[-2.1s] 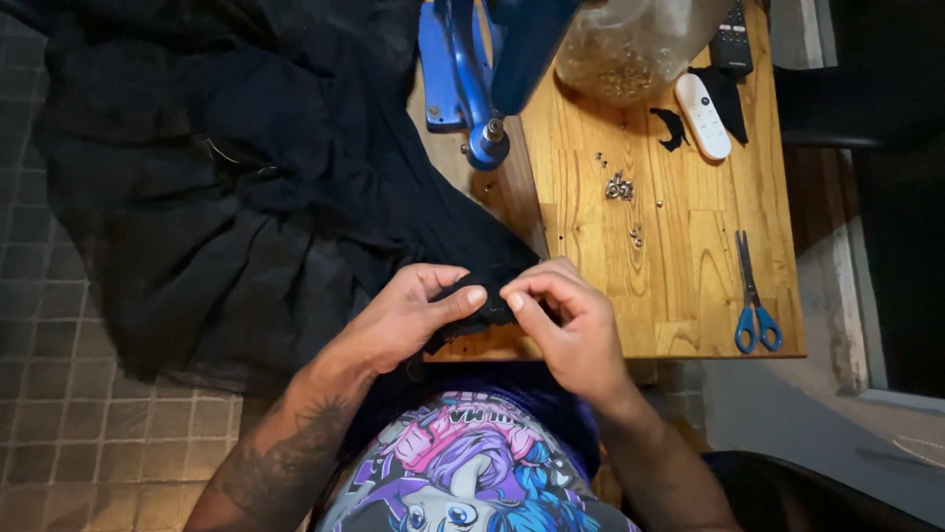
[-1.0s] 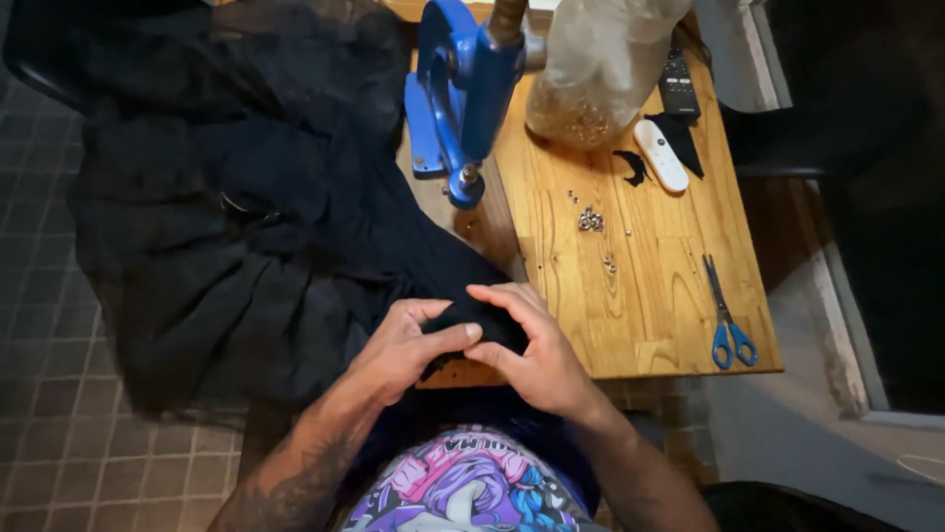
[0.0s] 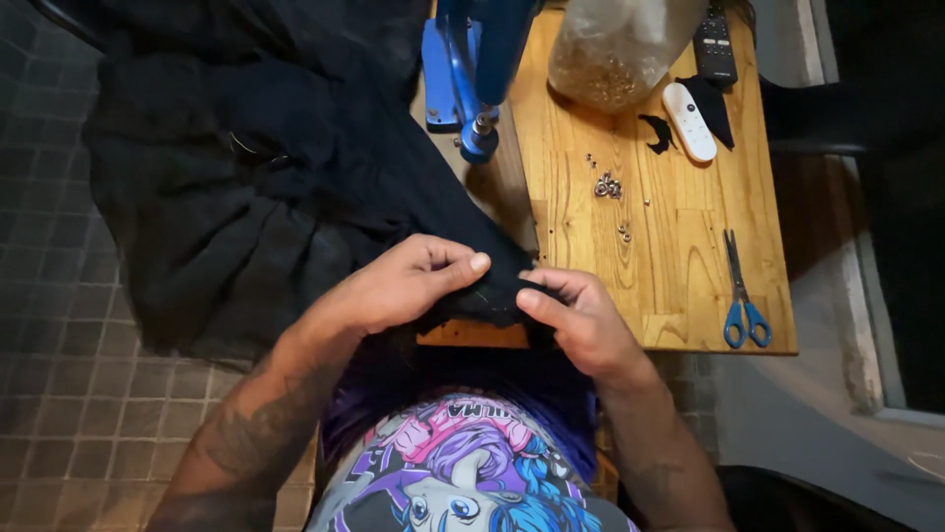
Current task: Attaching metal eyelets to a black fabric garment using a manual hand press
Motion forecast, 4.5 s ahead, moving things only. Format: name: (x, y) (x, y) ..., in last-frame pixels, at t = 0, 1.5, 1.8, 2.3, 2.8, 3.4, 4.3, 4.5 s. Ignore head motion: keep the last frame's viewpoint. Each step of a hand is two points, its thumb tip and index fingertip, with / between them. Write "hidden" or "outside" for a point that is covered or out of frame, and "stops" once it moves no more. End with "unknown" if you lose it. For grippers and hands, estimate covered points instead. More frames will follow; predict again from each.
left hand: (491, 263)/(484, 296) (481, 371)/(471, 377) (481, 345)/(499, 372) (492, 422)/(489, 387) (475, 380)/(464, 321) (412, 332)/(430, 303) (434, 334)/(445, 315) (450, 361)/(459, 331)
right hand: (513, 295)/(509, 306) (562, 296)/(556, 289) (565, 303)/(575, 311) (542, 341)/(548, 352) (524, 337)/(523, 298) (510, 325)/(521, 316) (580, 157)/(593, 154) (581, 151)/(590, 150)

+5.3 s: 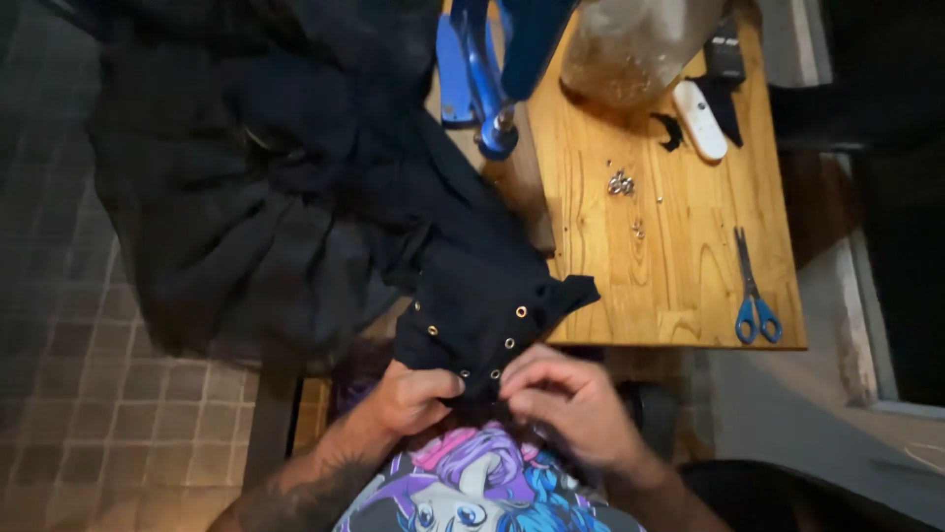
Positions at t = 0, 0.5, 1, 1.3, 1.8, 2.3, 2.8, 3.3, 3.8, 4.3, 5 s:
left hand: (462, 389)/(480, 328) (390, 333)/(457, 300) (421, 320)/(449, 314) (416, 329)/(452, 308) (397, 344)/(441, 308) (344, 297)/(427, 254) (356, 302)/(432, 270) (465, 344)/(475, 298) (476, 341)/(481, 312) (496, 330)/(495, 306) (479, 329)/(471, 300)
right hand: (509, 395)/(506, 395) (482, 429)/(482, 425) (478, 430)/(479, 431) (521, 368)/(519, 369) (547, 328)/(542, 322) (558, 336)/(555, 330) (555, 325)/(547, 313) (548, 330)/(539, 327) (541, 314)/(531, 304) (549, 316)/(542, 307) (546, 321)/(542, 310)

